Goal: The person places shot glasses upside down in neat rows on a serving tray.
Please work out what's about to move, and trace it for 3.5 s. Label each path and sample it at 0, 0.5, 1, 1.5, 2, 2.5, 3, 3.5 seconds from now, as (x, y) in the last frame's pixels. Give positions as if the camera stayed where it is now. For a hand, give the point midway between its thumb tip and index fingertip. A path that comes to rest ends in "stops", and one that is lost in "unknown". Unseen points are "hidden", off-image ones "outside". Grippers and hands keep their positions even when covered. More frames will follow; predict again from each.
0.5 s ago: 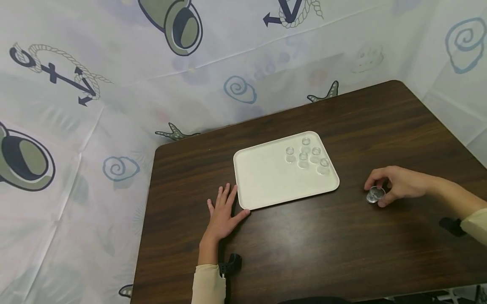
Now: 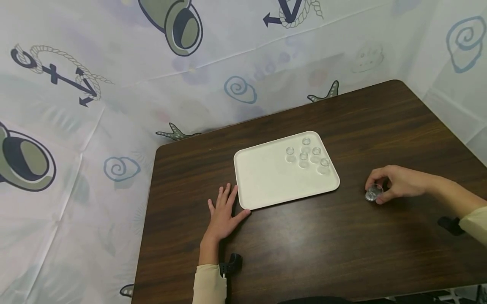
clear shot glass: (374, 193) (373, 181) (355, 163) (327, 157) (313, 161) (309, 167) stops
right hand: (363, 196) (364, 186) (350, 166) (323, 159) (313, 164) (311, 168) stops

